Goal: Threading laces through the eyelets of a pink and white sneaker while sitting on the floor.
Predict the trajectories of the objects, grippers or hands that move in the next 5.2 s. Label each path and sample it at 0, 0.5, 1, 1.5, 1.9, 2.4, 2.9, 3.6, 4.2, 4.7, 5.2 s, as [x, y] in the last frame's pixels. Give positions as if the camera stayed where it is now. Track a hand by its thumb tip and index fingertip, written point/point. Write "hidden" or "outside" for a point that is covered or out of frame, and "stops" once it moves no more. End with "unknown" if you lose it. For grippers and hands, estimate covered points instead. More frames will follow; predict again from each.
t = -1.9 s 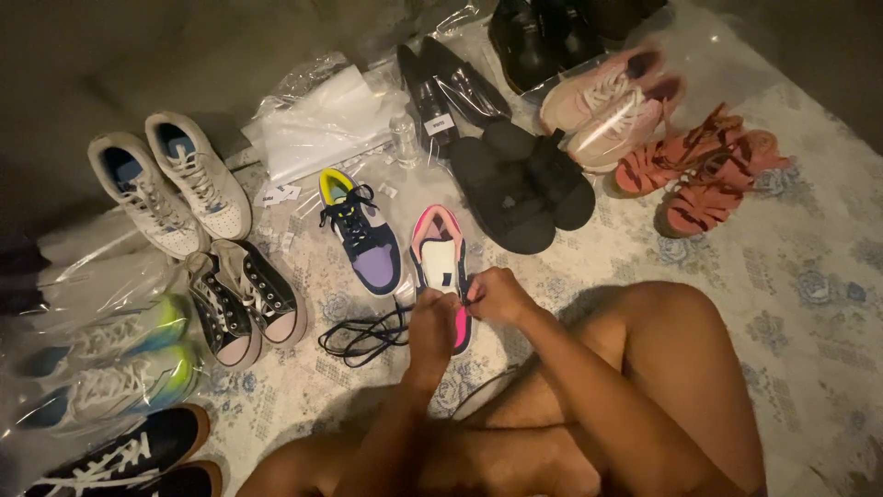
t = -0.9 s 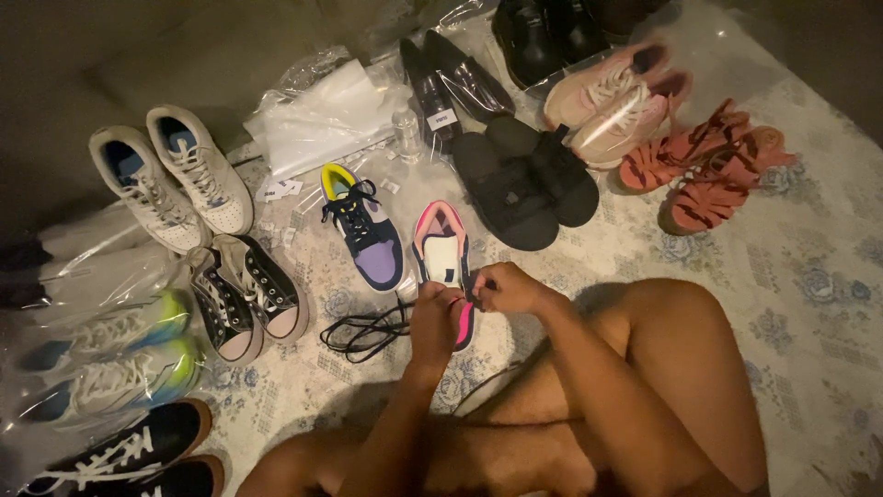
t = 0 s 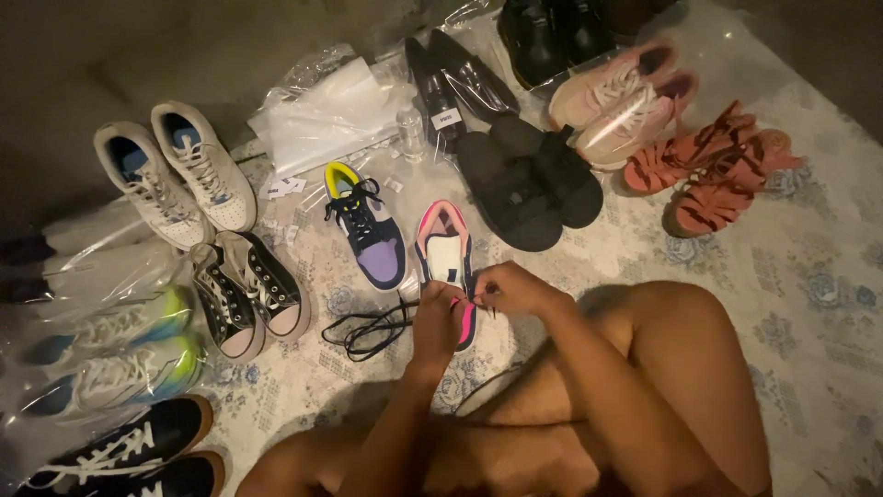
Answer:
black shoelace: [385, 327] [386, 327] [401, 319] [469, 296] [409, 315] [409, 315] [469, 297] [489, 289] [497, 301] [465, 302] [454, 299]
left hand: [466, 305]/[463, 303] [469, 305]/[463, 301] [468, 305]/[462, 301] [468, 302]/[461, 301] [464, 301]/[459, 308] [463, 302]/[460, 301] [467, 307]/[459, 300] [467, 307]/[458, 300] [467, 309]/[458, 301] [442, 307]/[440, 288] [428, 303]/[426, 307]
right hand: [480, 304]/[481, 300] [488, 292]/[488, 294] [529, 231]/[529, 240] [610, 211]/[603, 221] [478, 295]/[493, 283] [479, 303]/[488, 304] [509, 275]/[511, 275] [661, 244]/[672, 230] [739, 236]/[735, 273] [473, 311]/[476, 295] [482, 296]/[485, 292]

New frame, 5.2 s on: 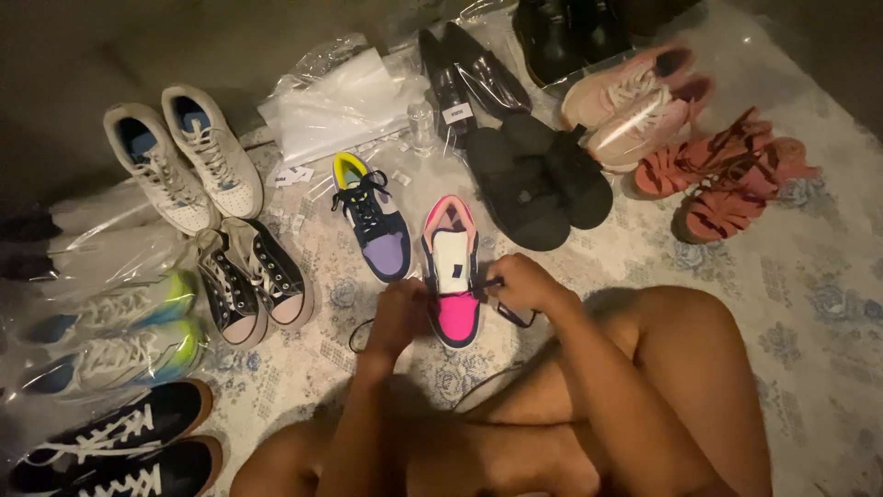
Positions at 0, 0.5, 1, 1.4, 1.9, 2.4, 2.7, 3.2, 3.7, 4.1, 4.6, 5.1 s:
black shoelace: [459, 293] [459, 293] [459, 292] [460, 291] [458, 294] [455, 293] [452, 297] [435, 302] [441, 298] [448, 300] [468, 303] [453, 307]
left hand: [434, 296]/[431, 300] [437, 299]/[433, 299] [431, 297]/[430, 303] [426, 296]/[431, 303] [429, 298]/[430, 306] [425, 288]/[432, 301] [388, 280]/[396, 305] [260, 328]/[279, 359] [381, 268]/[388, 288] [408, 289]/[414, 290] [401, 295]/[432, 265] [428, 281]/[437, 302]
right hand: [488, 292]/[491, 287] [480, 297]/[486, 296] [481, 296]/[483, 298] [481, 295]/[484, 298] [481, 297]/[486, 301] [485, 282]/[489, 298] [507, 243]/[517, 267] [587, 168]/[568, 187] [483, 231]/[468, 240] [479, 241]/[465, 248] [448, 256]/[439, 254] [434, 275]/[424, 274]

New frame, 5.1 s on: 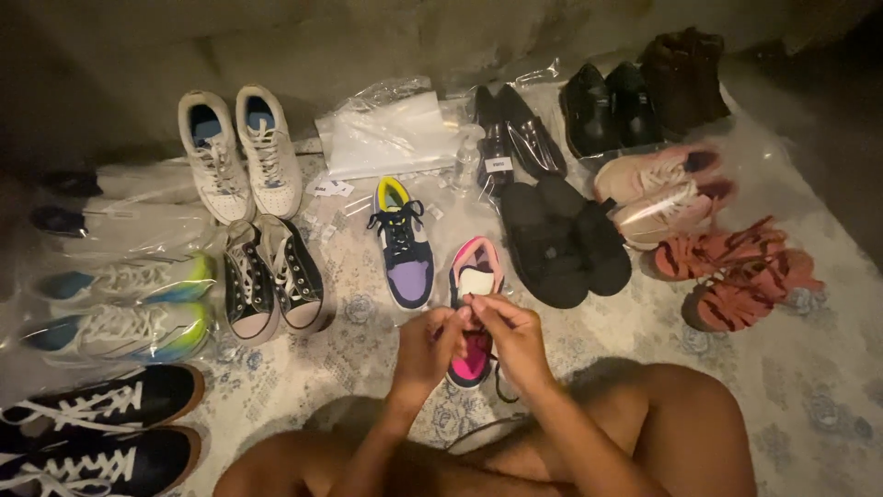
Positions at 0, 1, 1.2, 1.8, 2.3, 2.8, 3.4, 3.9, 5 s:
black shoelace: [486, 338] [477, 343] [479, 343] [503, 335] [504, 306] [497, 318] [511, 305] [505, 339] [496, 336]
left hand: [465, 310]/[468, 331] [458, 313]/[466, 306] [455, 312]/[462, 308] [496, 351]/[471, 284] [495, 340]/[445, 270] [496, 325]/[488, 272] [517, 336]/[522, 355] [500, 319]/[509, 342] [490, 293]/[510, 314]
right hand: [475, 305]/[465, 302] [463, 317]/[455, 320] [462, 323]/[454, 328] [489, 281]/[478, 281] [513, 214]/[497, 219] [487, 252]/[473, 258] [517, 236]/[503, 229] [503, 282]/[491, 285] [471, 331]/[482, 335]

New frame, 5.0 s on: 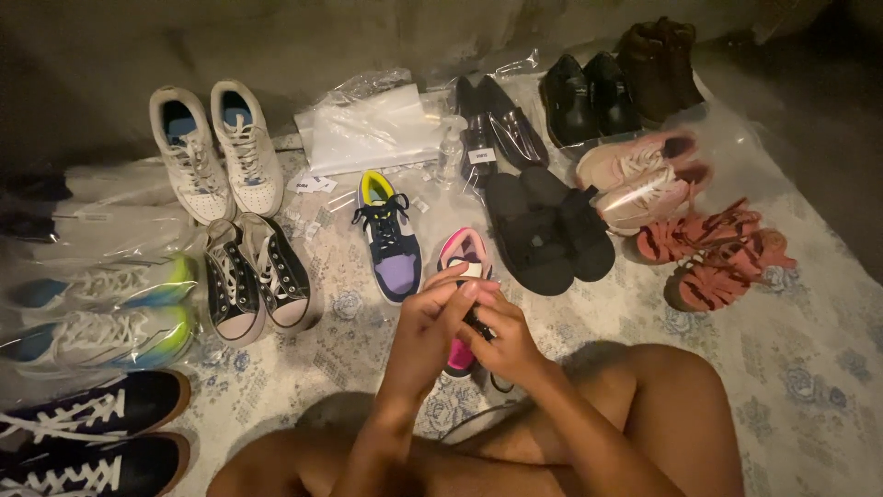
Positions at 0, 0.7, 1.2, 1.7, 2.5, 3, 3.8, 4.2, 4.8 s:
black shoelace: [480, 327] [471, 316] [471, 314] [477, 300] [475, 247] [532, 183] [579, 178] [593, 169] [533, 166]
left hand: [472, 283]/[493, 305] [462, 278]/[484, 292] [468, 285]/[489, 293] [467, 346]/[443, 268] [472, 353]/[448, 278] [481, 351]/[449, 271] [509, 331]/[452, 291] [491, 339]/[441, 281] [488, 339]/[445, 279]
right hand: [455, 323]/[466, 326] [459, 315]/[450, 329] [454, 317]/[468, 357] [459, 255]/[478, 299] [457, 221]/[479, 277] [517, 184]/[538, 265] [566, 162]/[576, 250] [586, 142]/[588, 230] [507, 157]/[528, 241]

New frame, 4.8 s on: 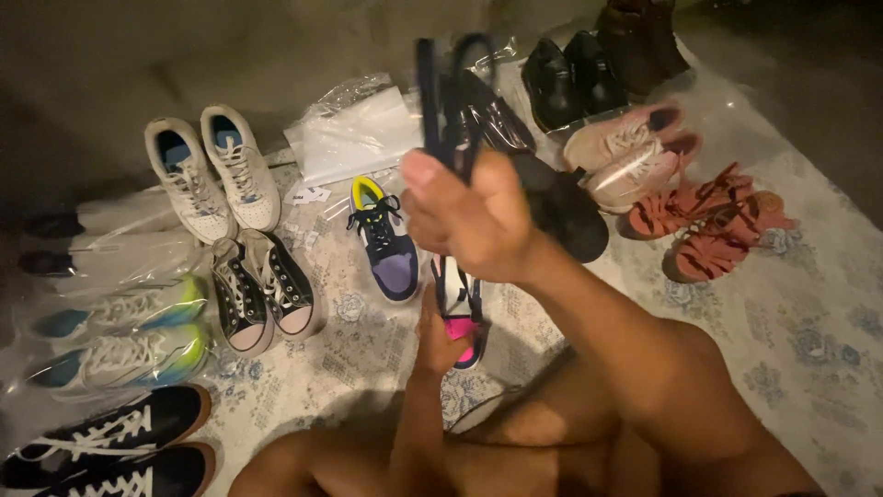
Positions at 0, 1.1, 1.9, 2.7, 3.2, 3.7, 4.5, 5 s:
black shoelace: [448, 159] [469, 155] [463, 264] [473, 188] [439, 160] [528, 198] [460, 165] [471, 153]
left hand: [481, 331]/[434, 275] [487, 322]/[425, 265] [470, 362]/[477, 351] [489, 330]/[435, 277] [493, 327]/[434, 299] [482, 326]/[431, 295] [507, 323]/[462, 275] [490, 332]/[460, 294]
right hand: [421, 153]/[455, 231] [448, 132]/[481, 214] [463, 177]/[468, 207] [486, 83]/[508, 146] [404, 109]/[437, 160] [564, 78]/[586, 135] [435, 133]/[473, 215] [454, 97]/[483, 155]

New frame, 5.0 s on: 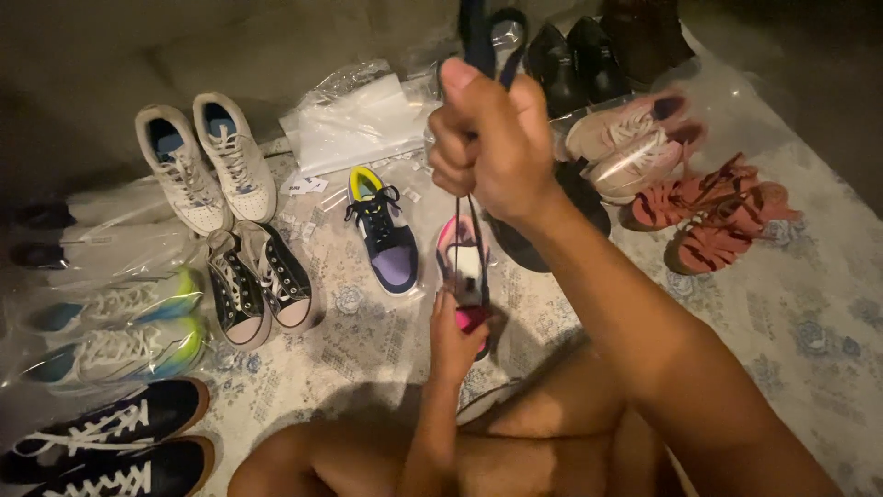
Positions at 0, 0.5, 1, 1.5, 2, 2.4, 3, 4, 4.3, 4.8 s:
black shoelace: [476, 138] [460, 144] [483, 177] [574, 201] [499, 197] [432, 178] [455, 261] [385, 329] [367, 347] [372, 351]
left hand: [493, 323]/[463, 285] [485, 322]/[434, 286] [478, 320]/[428, 291] [479, 318]/[429, 296] [480, 321]/[429, 297] [483, 313]/[473, 278] [464, 346]/[471, 336] [394, 339]/[420, 334] [330, 337]/[364, 328] [371, 344]/[365, 341]
right hand: [458, 79]/[489, 140] [433, 109]/[458, 159] [484, 60]/[512, 123] [671, 62]/[671, 119] [528, 81]/[547, 141] [401, 119]/[444, 200] [461, 115]/[471, 155] [454, 353]/[428, 323] [433, 368]/[435, 356] [439, 368]/[452, 370]

